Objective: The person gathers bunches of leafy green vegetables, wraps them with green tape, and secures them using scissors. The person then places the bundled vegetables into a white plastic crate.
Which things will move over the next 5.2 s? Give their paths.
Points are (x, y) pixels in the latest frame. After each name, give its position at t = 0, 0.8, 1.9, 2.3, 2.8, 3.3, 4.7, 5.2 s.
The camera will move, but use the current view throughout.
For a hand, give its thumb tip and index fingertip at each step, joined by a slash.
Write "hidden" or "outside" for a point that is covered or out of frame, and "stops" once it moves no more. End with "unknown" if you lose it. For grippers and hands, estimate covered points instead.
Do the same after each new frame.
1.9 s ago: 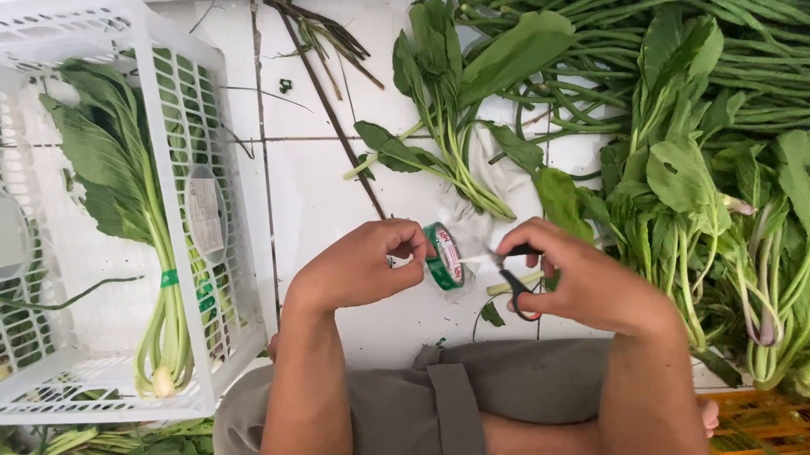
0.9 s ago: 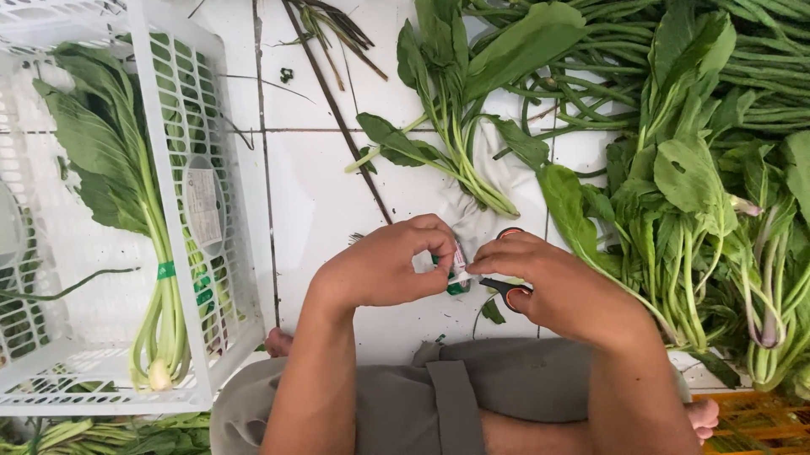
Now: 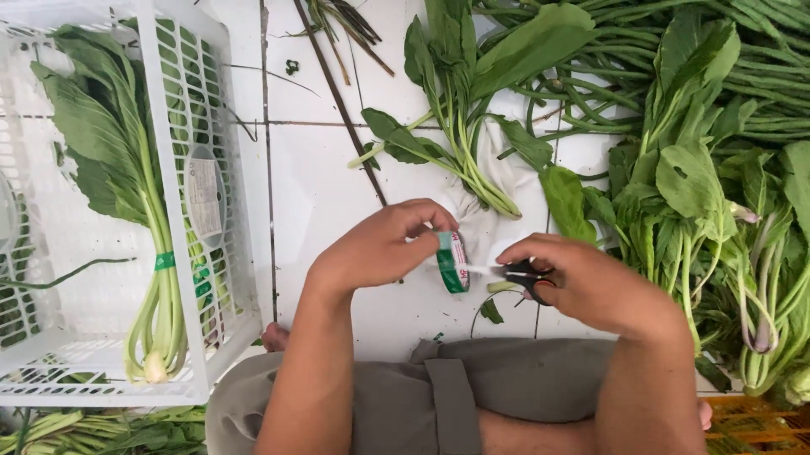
black and orange scissors: (509, 272) (454, 261) (480, 266) stops
roll of green tape: (453, 262) (439, 247) (444, 294) stops
cut strip of green tape: (443, 240) (420, 183) (410, 165) (425, 181) (478, 212) (477, 197) (467, 203) (461, 198)
bunch of leafy greens: (456, 126) (456, 126) (456, 126) (468, 133) (501, 112) (482, 133) (457, 144) (455, 146)
left hand: (430, 241)/(444, 250) (405, 191)/(434, 195) (395, 181)/(425, 164) (410, 192)/(440, 184) (452, 222)/(485, 216) (453, 211)/(490, 194) (461, 207)/(480, 179) (473, 206)/(483, 190)
right hand: (532, 288)/(505, 267) (433, 280)/(450, 257) (485, 219)/(499, 180) (502, 223)/(503, 208) (558, 187)/(526, 175) (538, 206)/(509, 182) (502, 204)/(495, 175) (495, 203)/(495, 173)

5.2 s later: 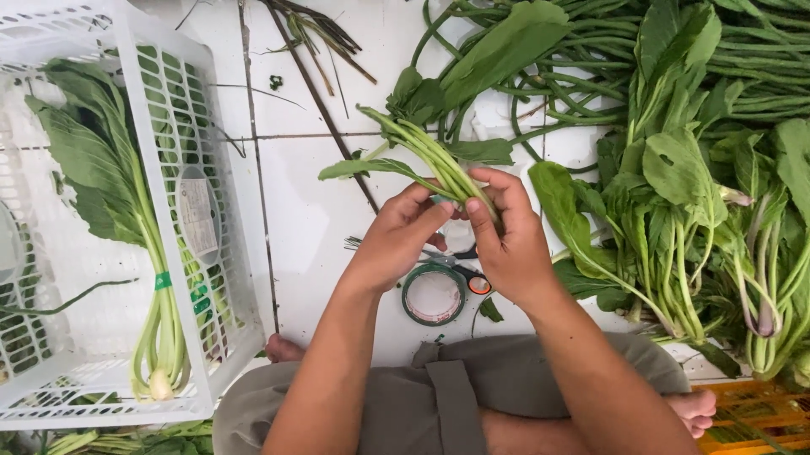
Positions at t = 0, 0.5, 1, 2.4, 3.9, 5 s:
bunch of leafy greens: (428, 148) (432, 145) (437, 142) (418, 142) (434, 137) (445, 126)
right hand: (473, 202)/(472, 172) (465, 203)/(477, 174) (476, 193)/(481, 180) (457, 193)/(460, 182) (459, 195)/(465, 191) (441, 208)/(449, 202)

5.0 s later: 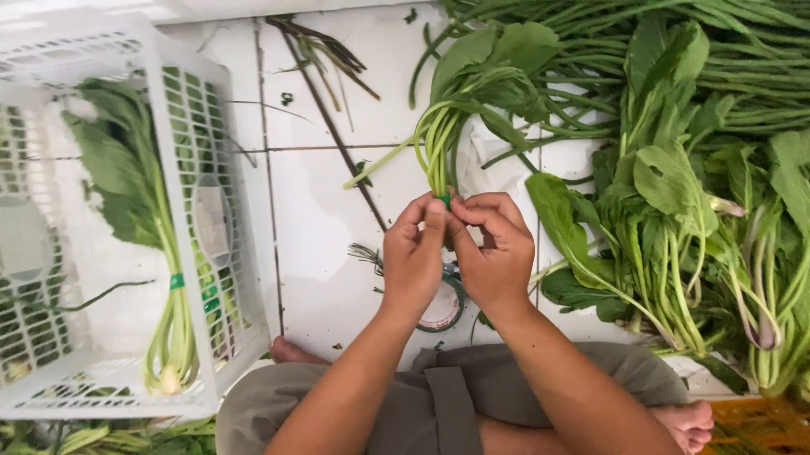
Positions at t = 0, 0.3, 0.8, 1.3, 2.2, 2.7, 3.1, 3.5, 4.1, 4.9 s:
cut strip of green tape: (443, 200) (416, 184) hidden hidden (157, 308) (165, 302) (169, 306) stops
bunch of leafy greens: (445, 133) (431, 114) (132, 201) (132, 240) (160, 264) (163, 257) (163, 259) (170, 251) stops
left hand: (437, 203)/(451, 193) (408, 188)/(428, 185) (168, 271)/(172, 272) (188, 266)/(152, 262) (171, 322)/(116, 312) (173, 318)/(155, 312) (173, 319)/(157, 314) (165, 313)/(113, 305) (410, 175)/(398, 155) (461, 215)/(447, 192)
right hand: (441, 210)/(449, 205) (446, 238)/(441, 211) (460, 241)/(451, 224) (473, 253)/(470, 228) (482, 258)/(480, 225) (480, 256)/(478, 224) (488, 255)/(487, 222) (508, 240)/(505, 209) (505, 247)/(501, 215) (676, 214)/(694, 178)

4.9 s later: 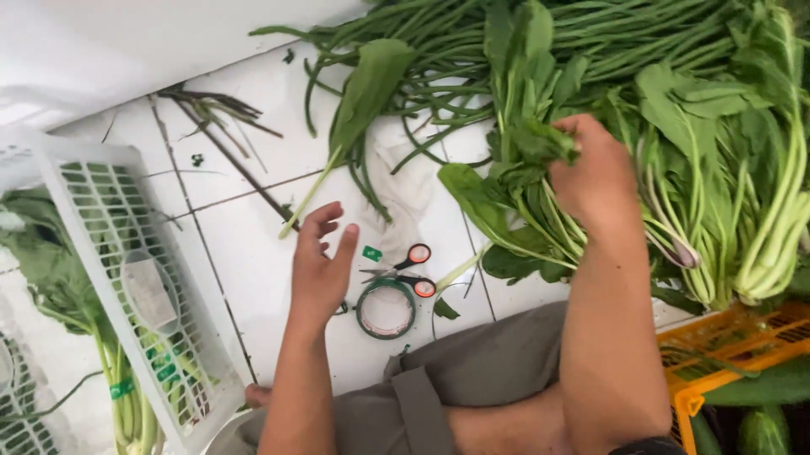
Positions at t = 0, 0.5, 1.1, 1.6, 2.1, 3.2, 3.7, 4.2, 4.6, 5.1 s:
black and orange scissors: (400, 270) (400, 270) (400, 270) (400, 270) (400, 270) (400, 270) (400, 270) (400, 270) (400, 270) (356, 277)
leafy greens with purplish stem base: hidden hidden (567, 224) (558, 222) (551, 210) (570, 229) (459, 235) (331, 242) (213, 249) (182, 214)
small loose green leaf: (544, 142) (504, 119) hidden hidden hidden hidden hidden hidden hidden hidden
left hand: (355, 228)/(340, 209) (380, 246)/(369, 218) (378, 251)/(371, 222) (381, 251)/(375, 228) (380, 250)/(374, 227) (373, 251)/(368, 225) (363, 244)/(361, 220) (378, 252)/(390, 242) (216, 233)/(260, 190) (185, 221)/(211, 202)
right hand: (554, 167)/(561, 129) (520, 145)/(566, 68) (601, 276)/(620, 252) (587, 248)/(617, 234) (639, 237)/(673, 221) (736, 249)/(748, 236) unknown

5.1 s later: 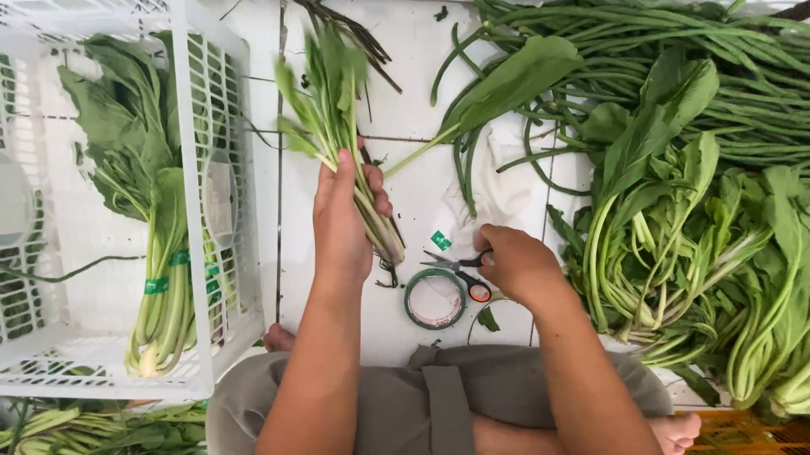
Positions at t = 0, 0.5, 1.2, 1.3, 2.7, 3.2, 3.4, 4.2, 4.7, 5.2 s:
black and orange scissors: (463, 268) (579, 208) stops
roll of green tape: (434, 298) (431, 302) (501, 254) (514, 240) (488, 206) (486, 213) (491, 227) (495, 245) (499, 244) (495, 227)
leafy greens with purplish stem base: (344, 145) (362, 143) (383, 125) stops
left hand: (341, 153)/(360, 142) (378, 164)/(388, 170) (459, 202)/(460, 185) (517, 257)/(511, 223) (488, 224)/(471, 200) (480, 217)/(486, 195) (475, 239)/(495, 224) (470, 264)/(484, 256) (481, 263)/(495, 248) (476, 234)/(477, 220)
right hand: (486, 271)/(481, 254) (453, 292)/(446, 269) (521, 236)/(529, 228) (531, 226)/(547, 222) (495, 252)/(493, 234) (493, 257)/(491, 245) (503, 258)/(498, 251) (514, 273)/(505, 266) (521, 272)/(511, 262) (506, 264)/(502, 251)

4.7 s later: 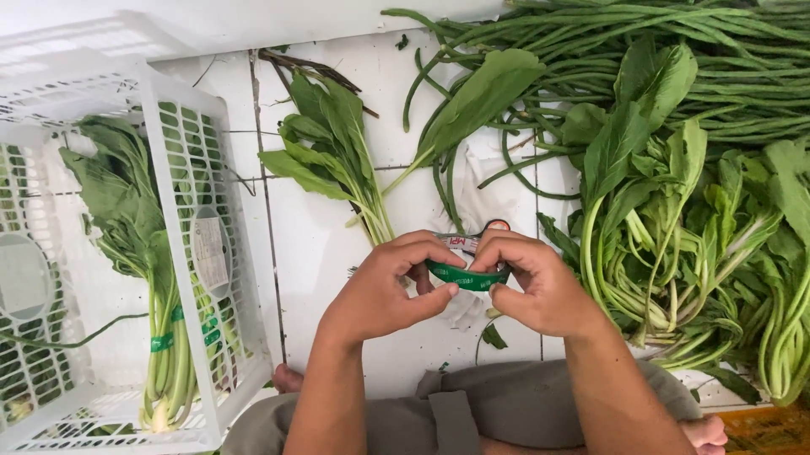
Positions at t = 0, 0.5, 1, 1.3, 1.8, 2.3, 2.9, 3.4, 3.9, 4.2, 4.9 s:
black and orange scissors: (491, 231) (491, 231) (491, 231) (491, 231) (491, 231) (491, 231) (464, 249) (465, 247) (465, 247) (474, 248) (473, 250)
roll of green tape: (467, 262) (464, 245) (450, 246) (441, 261) (437, 274) (439, 278) (440, 289) (442, 292) (451, 293) (458, 285) (452, 292)
left hand: (444, 286)/(458, 268) (439, 256)/(439, 242) (429, 247)/(424, 248) (409, 237)/(408, 236) (408, 239)/(411, 239) (412, 239)/(417, 243) (418, 244)/(419, 254) (421, 248)/(422, 257) (425, 248)/(425, 256) (429, 251)/(430, 259) (429, 255)/(428, 264)
right hand: (491, 288)/(477, 280) (476, 282)/(469, 269) (461, 286)/(457, 275) (461, 294)/(456, 283) (460, 307)/(452, 300) (459, 312)/(451, 304) (484, 278)/(478, 258) (445, 312)/(456, 306) (459, 323)/(461, 305) (481, 308)/(480, 264) (495, 270)/(486, 238)

